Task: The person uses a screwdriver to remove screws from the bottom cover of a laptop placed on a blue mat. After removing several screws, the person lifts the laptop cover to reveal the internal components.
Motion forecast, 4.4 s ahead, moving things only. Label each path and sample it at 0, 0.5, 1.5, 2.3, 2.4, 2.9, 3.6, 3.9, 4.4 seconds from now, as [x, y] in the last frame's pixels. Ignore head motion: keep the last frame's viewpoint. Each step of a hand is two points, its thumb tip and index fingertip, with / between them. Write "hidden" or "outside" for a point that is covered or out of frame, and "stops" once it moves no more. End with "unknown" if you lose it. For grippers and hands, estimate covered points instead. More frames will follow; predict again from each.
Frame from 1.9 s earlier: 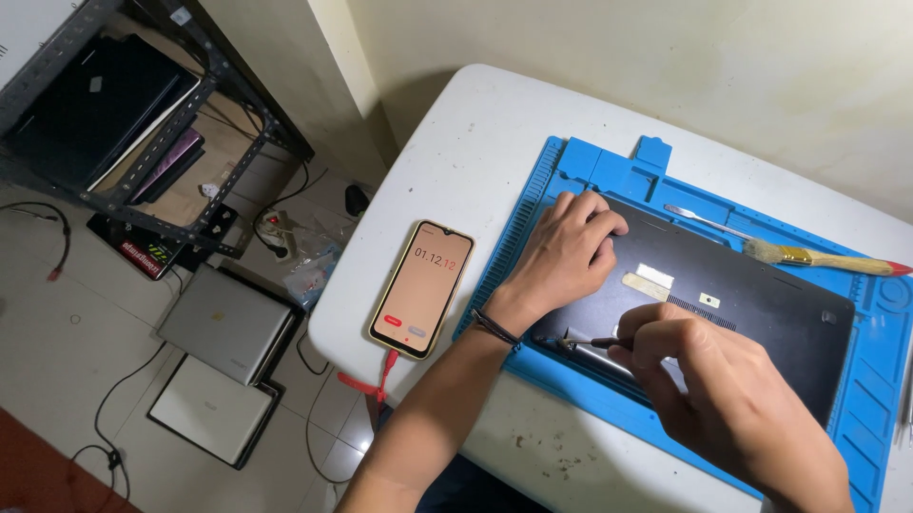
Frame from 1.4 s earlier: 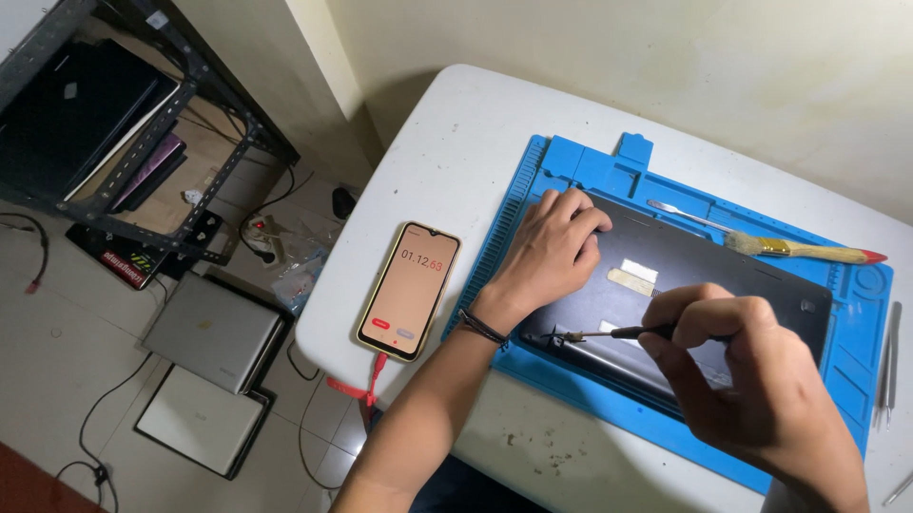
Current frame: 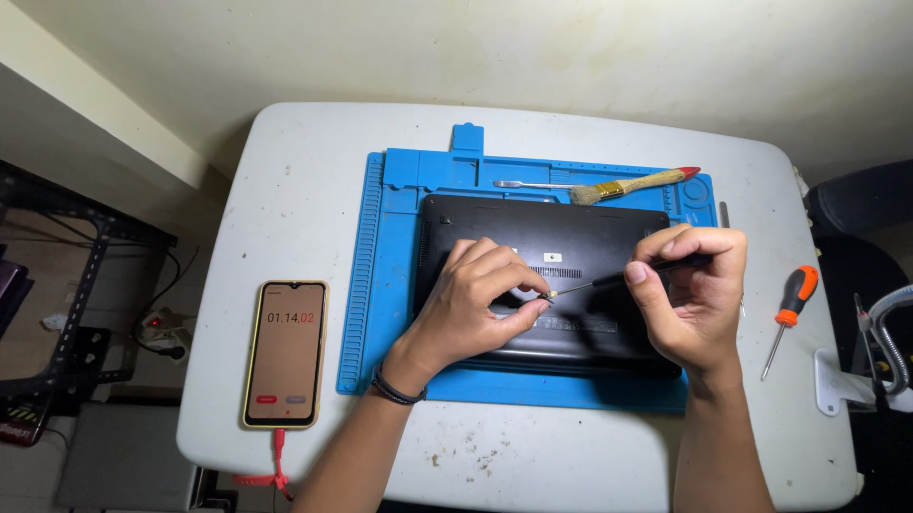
black precision screwdriver with blue cap: [622, 278] [755, 319] [768, 334] [775, 344] [781, 336] [781, 320] [824, 367] [818, 376] [833, 370]
left hand: [544, 303]/[542, 296] [540, 303]/[545, 277] [539, 300]/[544, 280] [646, 334]/[657, 300] [707, 347]/[725, 322] [774, 346]/[769, 342] [804, 382]/[814, 369] [786, 385]/[781, 374] [778, 379]/[766, 371]
right hand: [637, 264]/[677, 254] [787, 286]/[830, 245] [792, 293]/[807, 277] [766, 351]/[801, 317] [760, 349]/[800, 311] [787, 341]/[832, 305] [826, 403]/[884, 382] [819, 402]/[869, 403] [855, 394]/[894, 397]

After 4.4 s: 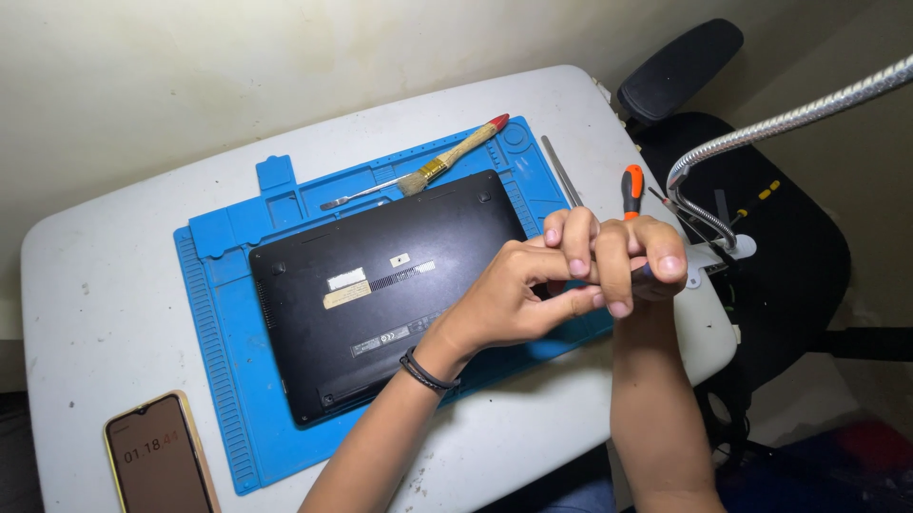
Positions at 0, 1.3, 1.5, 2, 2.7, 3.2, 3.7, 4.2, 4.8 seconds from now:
black precision screwdriver with blue cap: [632, 276] [600, 260] [608, 265] [620, 274] [646, 278] [620, 277] [598, 268] [603, 252] [579, 239]
left hand: [603, 300]/[594, 296] [597, 288]/[587, 277] [604, 291]/[586, 279] [614, 299]/[595, 284] [618, 302]/[616, 282] [605, 302]/[598, 283] [605, 295]/[588, 274] [595, 290]/[587, 281] [502, 266]/[518, 252]
right hand: [658, 289]/[677, 283] [629, 279]/[639, 238] [648, 262]/[641, 243] [654, 282]/[664, 265] [669, 287]/[687, 283] [663, 291]/[652, 263] [623, 285]/[619, 237] [618, 270]/[612, 225] [624, 216]/[638, 166]

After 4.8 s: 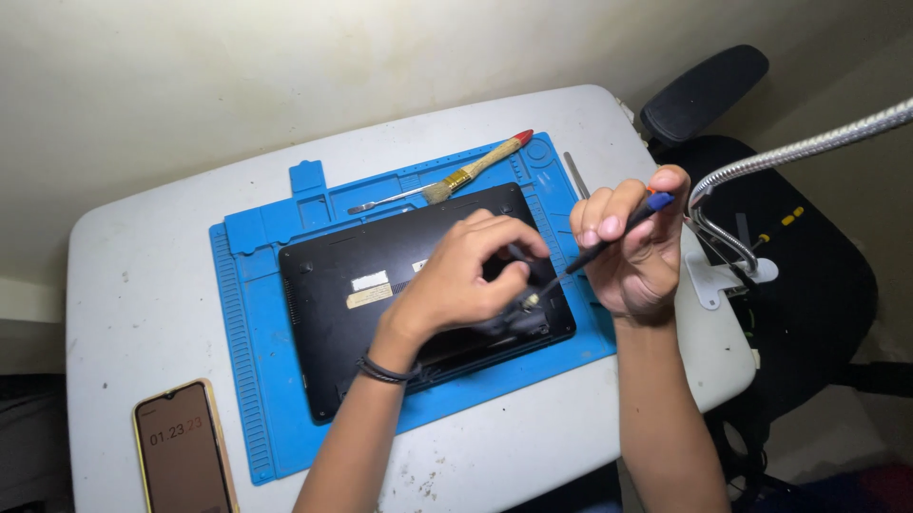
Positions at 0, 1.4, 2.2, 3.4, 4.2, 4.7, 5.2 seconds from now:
black precision screwdriver with blue cap: [599, 248] [441, 256] [552, 245] hidden [531, 269] hidden hidden
flat metal pry tool: [395, 198] [395, 198] [395, 198] [395, 198] [395, 198] [390, 208] [430, 174]
wooden paintbrush with red tip: [479, 167] [479, 167] [479, 167] [479, 167] [479, 167] [490, 178] [462, 181]
left hand: [523, 271]/[539, 258] [369, 299]/[363, 284] [333, 286]/[330, 267] [319, 285]/[293, 251] [384, 286]/[355, 240] [383, 285]/[354, 240] [374, 286]/[341, 243]
right hand: [645, 227]/[661, 180] [501, 241]/[518, 218] [568, 257]/[571, 257] [433, 245]/[436, 241] [398, 200]/[391, 195] [390, 206]/[390, 197] [438, 183]/[429, 181]

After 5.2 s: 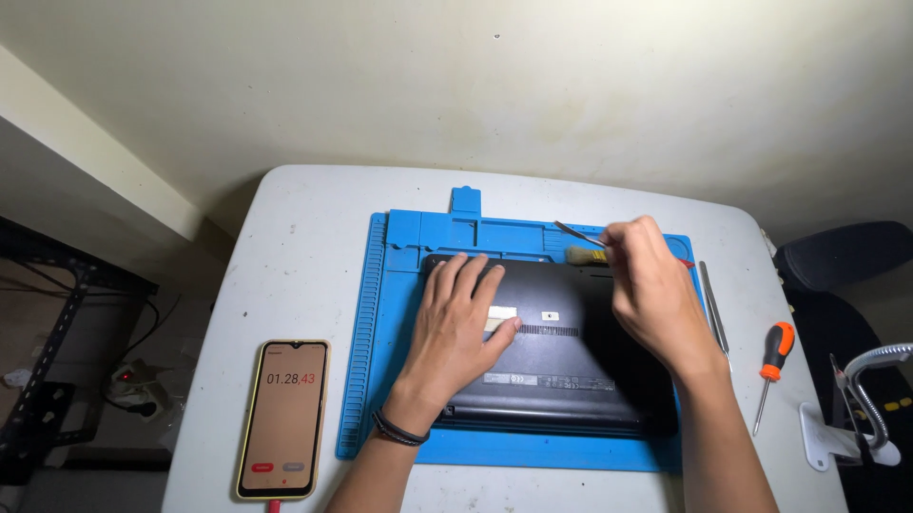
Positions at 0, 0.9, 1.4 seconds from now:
black laptop: [549, 343] [548, 341] [582, 317]
flat metal pry tool: [593, 241] [667, 303] [807, 313]
left hand: [514, 320]/[497, 271] [468, 288]/[421, 257] [453, 291]/[434, 264]
right hand: [611, 253]/[604, 248] [660, 306]/[660, 320] [735, 311]/[764, 280]

